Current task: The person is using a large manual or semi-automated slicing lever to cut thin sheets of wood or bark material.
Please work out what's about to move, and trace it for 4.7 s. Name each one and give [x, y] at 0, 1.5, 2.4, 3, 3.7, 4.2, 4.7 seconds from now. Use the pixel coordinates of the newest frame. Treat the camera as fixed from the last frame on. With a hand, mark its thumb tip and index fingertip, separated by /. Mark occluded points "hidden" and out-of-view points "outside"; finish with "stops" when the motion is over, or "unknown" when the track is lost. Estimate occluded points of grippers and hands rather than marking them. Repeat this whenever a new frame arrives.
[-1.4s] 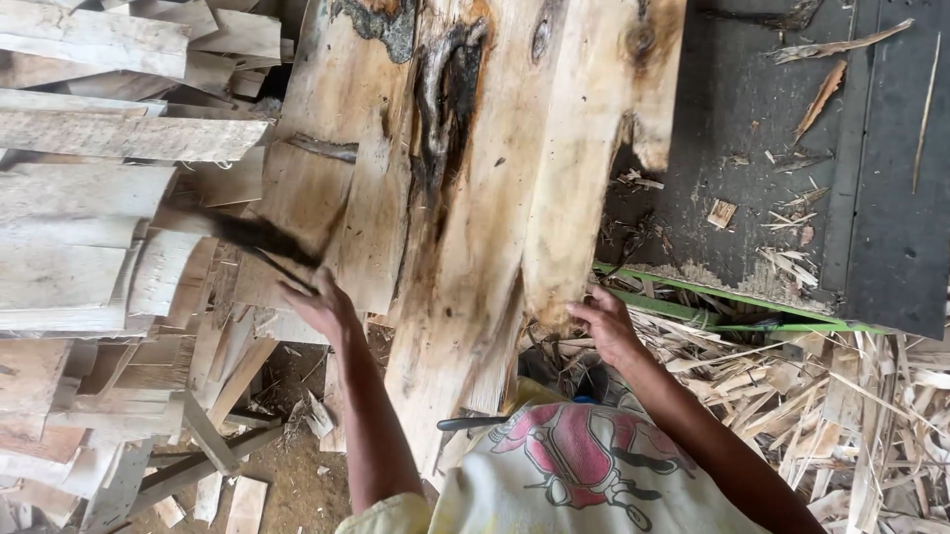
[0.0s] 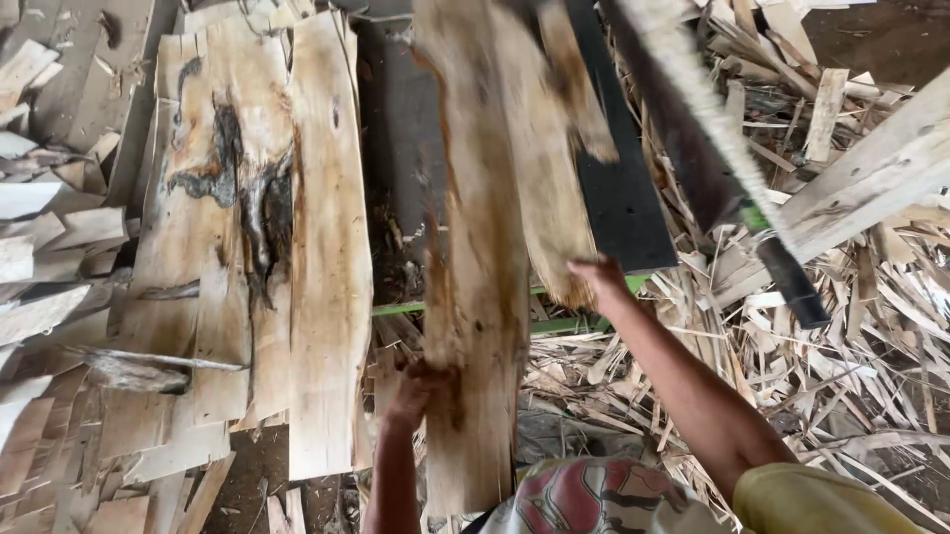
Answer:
forked wood veneer sheet with knot hole: [490, 185] [568, 146] [571, 152] [575, 179] [573, 148] [557, 165] [572, 149]
green cutting lever with black handle: [710, 148] [715, 105] [709, 119] [720, 139] [688, 140] [716, 129] [720, 115]
left hand: [447, 375]/[447, 364] [557, 284]/[549, 275] [550, 267]/[542, 266] [546, 286]/[539, 285] [551, 272]/[542, 271] [517, 292]/[486, 281] [662, 222]/[618, 197]
right hand: [564, 260]/[569, 256] [766, 270]/[762, 227] [761, 269]/[766, 231] [762, 272]/[765, 239] [732, 289]/[741, 262] [763, 274]/[773, 254] [773, 270]/[779, 251]

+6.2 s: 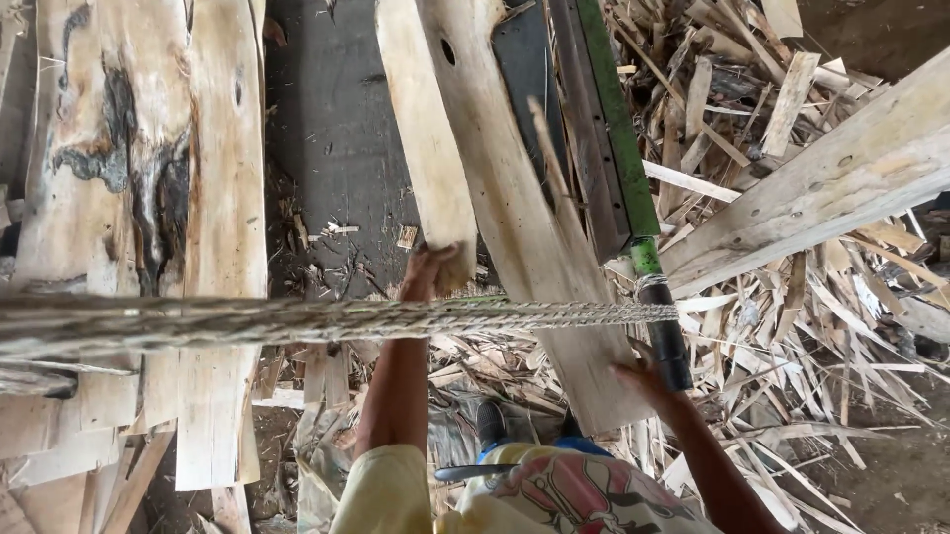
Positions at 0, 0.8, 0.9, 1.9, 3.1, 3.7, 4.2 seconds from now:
forked wood veneer sheet with knot hole: [490, 163] [504, 172] [501, 180] [499, 196] [498, 172] [501, 162] [489, 175]
green cutting lever with black handle: [619, 163] [619, 163] [619, 163] [619, 163] [586, 157] [586, 157] [580, 172]
left hand: [452, 244]/[446, 246] [455, 275]/[453, 265] [452, 279]/[456, 272] [452, 286]/[438, 266] [454, 276]/[446, 258] [468, 275]/[460, 255] [458, 269]/[454, 250]
right hand: [614, 363]/[627, 342] [613, 386]/[614, 393] [610, 391]/[612, 396] [626, 380]/[622, 387] [601, 352]/[628, 297] [604, 350]/[627, 306] [604, 352]/[619, 317]

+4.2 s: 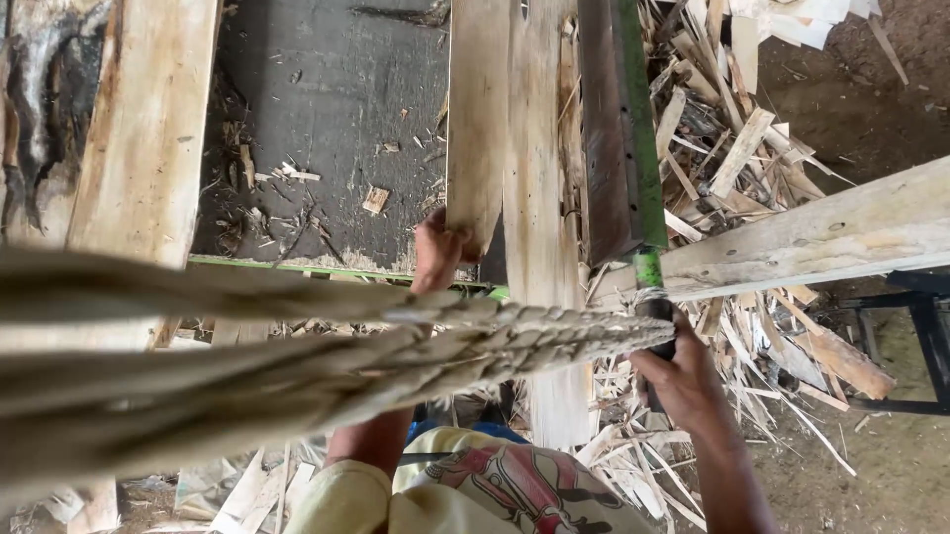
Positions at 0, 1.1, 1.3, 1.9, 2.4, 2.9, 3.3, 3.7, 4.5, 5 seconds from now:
forked wood veneer sheet with knot hole: [522, 133] [529, 130] [538, 121] [533, 129] [530, 134] [530, 143] [521, 157] [525, 157] [535, 165] [511, 110]
green cutting lever with black handle: [631, 156] [630, 174] [627, 175] [607, 193] [622, 187] [634, 187] [622, 189] stops
narrow veneer offcut strip: hidden hidden hidden hidden hidden [586, 234] [573, 252] [587, 294] [678, 298] [603, 266]
left hand: [466, 230]/[463, 208] [471, 215]/[467, 192] [479, 196]/[474, 175] [478, 186]/[477, 166] [466, 187]/[465, 168] [501, 212]/[486, 179] [545, 236]/[528, 203] [548, 239]/[528, 202] [544, 244]/[532, 210] [450, 172]/[425, 144]
right hand: [627, 348]/[642, 315] [630, 350]/[648, 317] [624, 355]/[647, 319] [600, 353]/[619, 327] [617, 351]/[632, 327] [626, 330]/[632, 312] [580, 299]/[572, 290] [580, 327]/[582, 317] [636, 351]/[644, 333] [544, 340]/[545, 328]

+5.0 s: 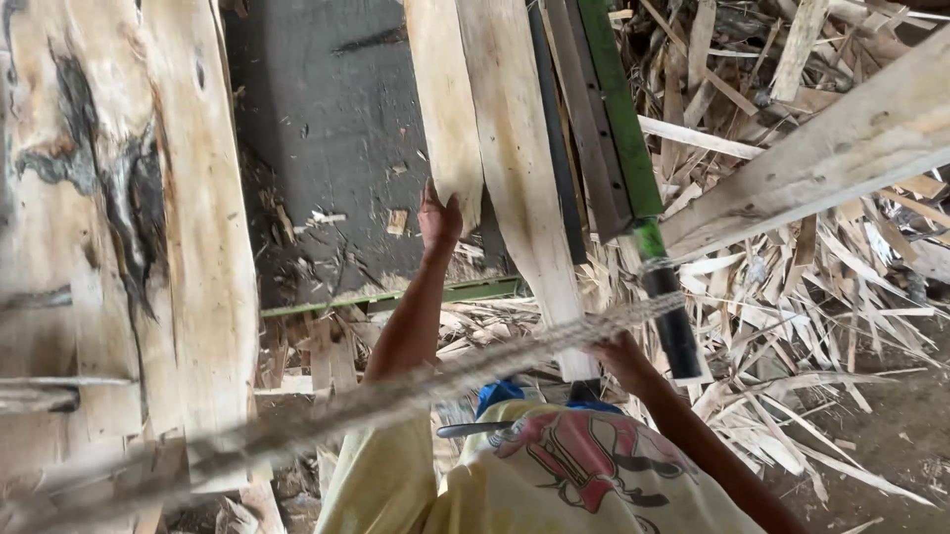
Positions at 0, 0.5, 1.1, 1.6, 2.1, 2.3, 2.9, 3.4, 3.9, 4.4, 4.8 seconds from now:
forked wood veneer sheet with knot hole: [497, 119] [518, 122] [517, 115] [333, 172] [308, 197] [290, 224] [322, 237] [288, 235] [221, 255] [325, 242] [344, 251]
green cutting lever with black handle: [617, 141] [617, 141] [617, 141] [617, 141] [617, 141] [622, 166] [609, 162] stops
left hand: [456, 193]/[428, 174] [467, 147]/[443, 152] [463, 142]/[457, 136] [372, 226]/[367, 221] [360, 246]/[357, 250] [360, 250]/[350, 258] [394, 248]/[406, 250] [363, 263]/[360, 266] [275, 265]/[242, 258] [358, 312]/[367, 313] [381, 304]/[386, 302]
right hand: [584, 340]/[586, 326] [638, 392]/[632, 360] [625, 377]/[635, 370] [651, 297]/[664, 269] [701, 304]/[674, 282] [688, 294]/[660, 287] [627, 334]/[645, 264] [647, 326]/[640, 291] [508, 330]/[497, 317] [565, 274]/[577, 251] [567, 336]/[581, 315]

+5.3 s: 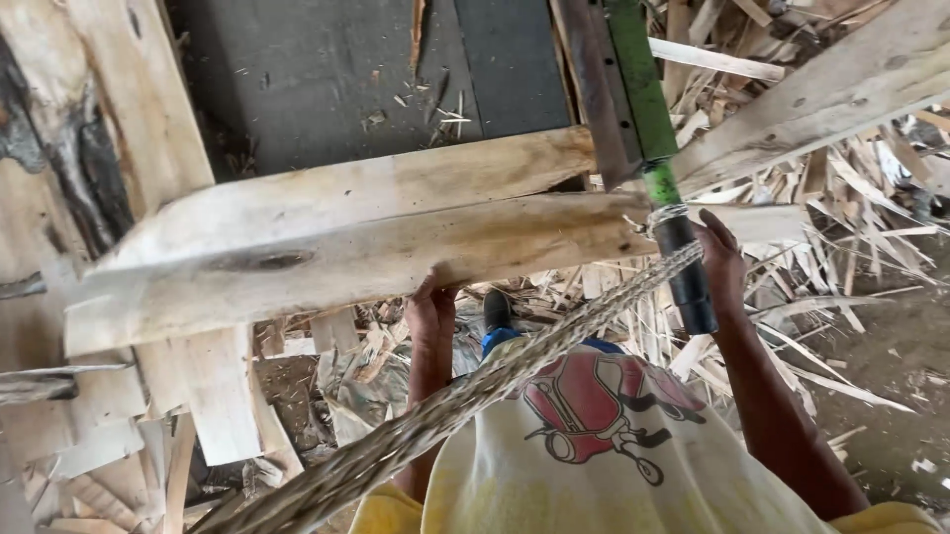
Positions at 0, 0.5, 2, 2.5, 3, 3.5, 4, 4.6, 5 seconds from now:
forked wood veneer sheet with knot hole: [386, 237] [396, 242] [395, 251] [399, 264] [415, 277] [266, 257] [273, 204] [297, 189] [299, 158]
green cutting lever with black handle: [638, 104] [628, 122] [596, 105] [654, 99] [654, 99] [654, 99] [651, 89] [649, 58] [601, 82]
left hand: [428, 272]/[424, 260] [456, 275]/[467, 278] [486, 280]/[481, 270] [452, 284]/[464, 278] [450, 306]/[451, 292] [320, 287]/[313, 282] [339, 212]/[342, 210] [340, 195]/[347, 191] [349, 172]/[356, 174]
right hand: [681, 245]/[689, 221] [643, 281]/[661, 229] [635, 267]/[652, 256] [713, 246]/[726, 223] [662, 259]/[684, 236] [689, 291]/[706, 250] [667, 270]/[687, 212] [685, 255]/[716, 211] [638, 283]/[664, 230]

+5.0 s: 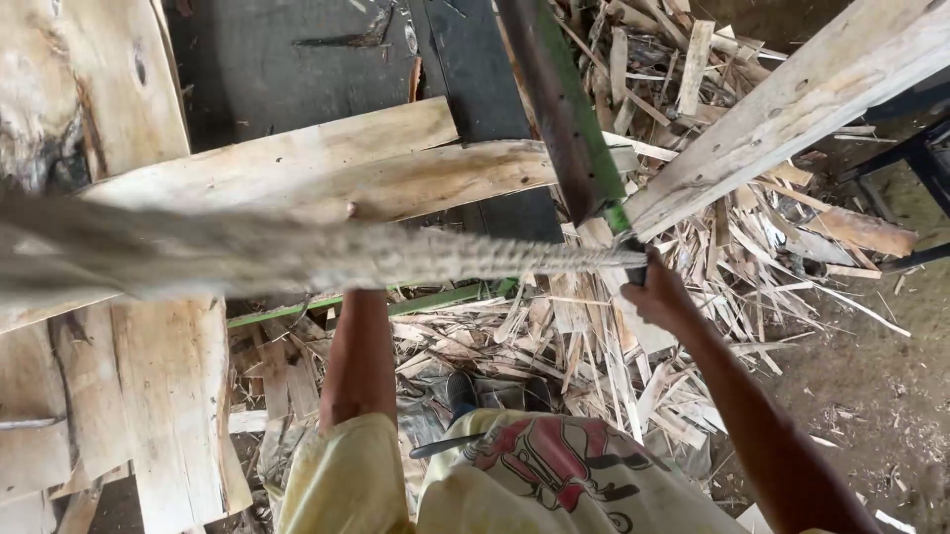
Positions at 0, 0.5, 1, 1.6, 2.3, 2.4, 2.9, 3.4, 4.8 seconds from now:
forked wood veneer sheet with knot hole: [297, 193] [302, 197] [272, 228] [308, 295] [116, 167] [109, 189] [265, 276] [243, 332] [446, 195]
green cutting lever with black handle: [579, 126] [616, 107] [574, 135] [570, 89] stops
left hand: [344, 208]/[350, 211] [353, 209]/[361, 213] [342, 245]/[339, 241] [357, 324]/[348, 318] [73, 258]/[51, 199] [69, 286]/[66, 222] [301, 373]/[300, 380] [257, 358]/[251, 361] [447, 302]/[459, 304]
right hand: [625, 288]/[640, 243] [650, 275]/[666, 236] [620, 298]/[629, 270] [557, 363]/[550, 323] [514, 354]/[498, 328] [517, 352]/[501, 331] [522, 281]/[533, 249] [467, 262]/[467, 204] [527, 305]/[538, 261]

